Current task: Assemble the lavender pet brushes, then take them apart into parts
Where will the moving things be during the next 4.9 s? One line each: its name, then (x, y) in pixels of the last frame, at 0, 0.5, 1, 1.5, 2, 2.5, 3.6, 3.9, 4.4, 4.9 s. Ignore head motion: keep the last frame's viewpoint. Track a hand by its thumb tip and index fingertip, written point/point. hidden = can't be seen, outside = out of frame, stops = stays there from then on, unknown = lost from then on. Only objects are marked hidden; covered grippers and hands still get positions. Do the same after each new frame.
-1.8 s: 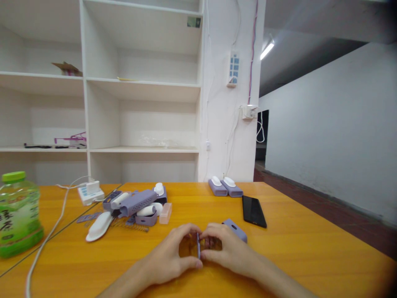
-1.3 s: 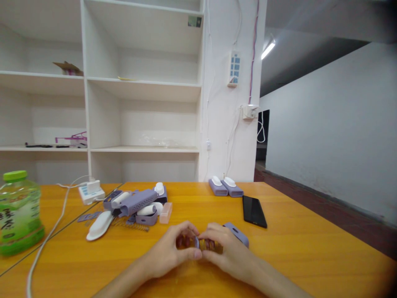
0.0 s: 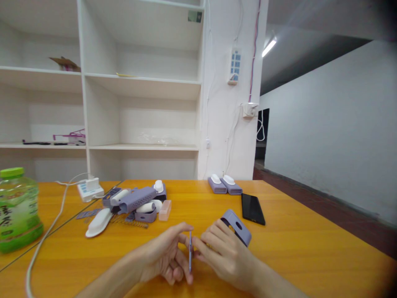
thin lavender plastic plate: (190, 251) (189, 252) (199, 234) (188, 236) (153, 193) (152, 205) (155, 219) stops
metal coil spring: (197, 248) (204, 243) (210, 239) (205, 238) (201, 244) (205, 246) (205, 248) (190, 245) (163, 240) (157, 249)
lavender end cap: (237, 228) (241, 231) (246, 241) (241, 235) (235, 232) (225, 237) (225, 234) (209, 246) (204, 248) (203, 245)
left hand: (191, 224)/(197, 252) (189, 220)/(197, 259) (198, 245)/(200, 233) (193, 222)/(191, 229) (153, 195)/(156, 188) (151, 199)/(152, 200) (197, 236)/(192, 229) (200, 248)/(199, 245) (196, 248)/(202, 254) (194, 243)/(199, 253)
right hand: (198, 254)/(193, 243) (204, 255)/(192, 243) (201, 244)/(199, 243) (201, 245)/(196, 231) (201, 254)/(192, 238) (207, 246)/(203, 229) (220, 266)/(212, 220) (200, 284)/(197, 224) (200, 284)/(192, 231) (201, 275)/(190, 225)

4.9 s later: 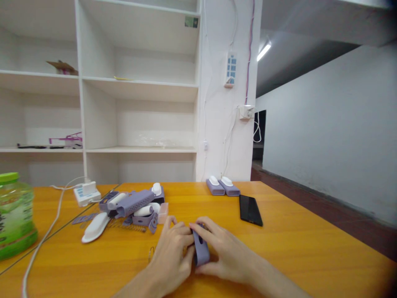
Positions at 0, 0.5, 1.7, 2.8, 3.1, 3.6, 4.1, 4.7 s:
metal coil spring: (155, 252) (159, 239) (154, 259) hidden hidden hidden (120, 234) (120, 234)
lavender end cap: (200, 247) (202, 241) (200, 242) (208, 230) (185, 210) (159, 207) stops
translucent pinkish plastic cover: (163, 214) (163, 214) (163, 214) (163, 214) (163, 214) (163, 214) (163, 214) (167, 205)
left hand: (192, 245)/(196, 255) (188, 247)/(201, 242) (195, 239)/(203, 246) (154, 209)/(154, 213) (136, 225)/(148, 219) (138, 233)/(142, 233) (220, 256)/(216, 255) (190, 217)/(193, 215)
right hand: (199, 278)/(188, 227) (198, 274)/(192, 220) (198, 269)/(189, 225) (206, 248)/(203, 214) (181, 226)/(180, 198) (154, 219)/(160, 194) (215, 192)/(211, 188) (212, 190)/(217, 182)

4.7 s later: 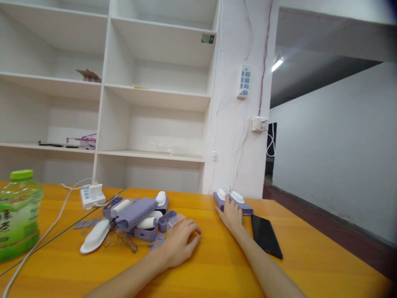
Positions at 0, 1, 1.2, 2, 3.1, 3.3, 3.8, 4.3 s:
lavender brush body with white bristle pad: (222, 200) (220, 249) (220, 254) (221, 261) (226, 252) (227, 253) (222, 257) (224, 256)
clear plastic cover: hidden (199, 246) (197, 253) (200, 266) (157, 209) (161, 208) (156, 208) (156, 208)
white lint roller: hidden (201, 244) (198, 251) (200, 264) (206, 249) (207, 249) (203, 262) (206, 266)
lavender end cap: hidden hidden (239, 257) hidden hidden hidden hidden (248, 249)
left hand: (199, 238)/(202, 236) (202, 273)/(198, 230) (205, 283)/(201, 233) (211, 292)/(215, 249) (161, 212)/(161, 203) (171, 217)/(173, 210) (209, 286)/(212, 250) (206, 282)/(211, 257)
right hand: (222, 206)/(228, 197) (220, 262)/(222, 226) (222, 274)/(223, 226) (217, 289)/(216, 240) (223, 265)/(225, 225) (226, 249)/(226, 231) (224, 255)/(223, 230) (215, 280)/(212, 233)

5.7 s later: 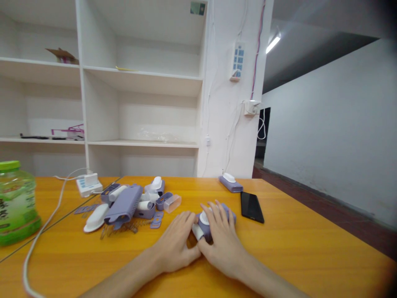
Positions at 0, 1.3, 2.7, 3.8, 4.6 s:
lavender brush body with white bristle pad: (213, 223) (210, 221) (206, 223) (205, 226) (205, 227)
white lint roller: (198, 233) (161, 192) (166, 195) stops
lavender end cap: (233, 216) (227, 218) (225, 222) (225, 217) (227, 221)
left hand: (204, 244)/(201, 232) (165, 200)/(165, 186) (183, 219)/(186, 200) (186, 241)/(196, 218) (183, 235)/(193, 216)
right hand: (206, 238)/(203, 207) (214, 239)/(214, 200) (211, 243)/(211, 203) (222, 208)/(220, 220) (222, 214)/(215, 217)

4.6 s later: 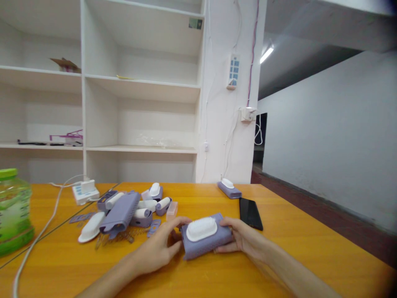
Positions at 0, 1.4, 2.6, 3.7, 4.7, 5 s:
lavender brush body with white bristle pad: (203, 236) (196, 236) (174, 224) (174, 218) stops
lavender end cap: (225, 229) (219, 233) (233, 226) (229, 229) (224, 233) (222, 234)
thin lavender plastic plate: hidden hidden (198, 230) (195, 242) (153, 199) (155, 202)
metal coil spring: hidden hidden (214, 228) (203, 241) (197, 250) (201, 246)
left hand: (181, 244)/(190, 225) (189, 263)/(191, 219) (168, 241)/(176, 207) (200, 257)/(198, 234) (156, 203)/(155, 192) (161, 204)/(163, 196)
right hand: (220, 222)/(212, 225) (215, 223)/(214, 233) (230, 218)/(230, 215) (203, 251)/(196, 249) (200, 267)/(194, 241) (217, 267)/(210, 219)

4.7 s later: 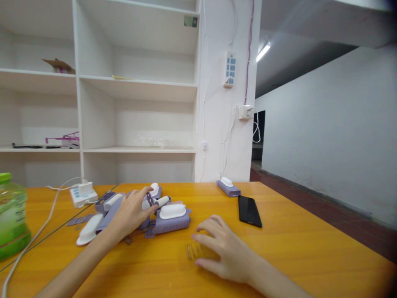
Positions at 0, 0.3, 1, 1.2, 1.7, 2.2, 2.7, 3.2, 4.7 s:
lavender brush body with white bristle pad: (172, 218) (172, 218) (172, 218) (172, 218) (172, 218) (172, 218) (172, 218) (172, 218) (204, 226)
lavender end cap: (222, 231) (221, 232) (205, 253) (205, 255) (202, 250) (203, 252) (214, 229) (158, 192) (164, 211)
thin lavender plastic plate: (151, 199) (153, 203) (152, 213) stops
metal coil spring: (195, 249) (200, 245) (159, 256) (157, 252) hidden hidden hidden (142, 250) hidden
left hand: (154, 204)/(153, 192) (159, 205)/(161, 196) (201, 262)/(201, 261) (199, 259)/(203, 264) (195, 251)/(196, 265) (200, 256)/(196, 271) (162, 212)/(161, 218) (146, 202)/(149, 201) (181, 228)/(186, 217)
right hand: (198, 266)/(192, 241) (216, 266)/(209, 218) (187, 297)/(187, 233) (190, 296)/(187, 232) (189, 283)/(191, 239) (191, 291)/(195, 239) (204, 249)/(208, 214) (153, 193)/(164, 189) (200, 220)/(202, 210)

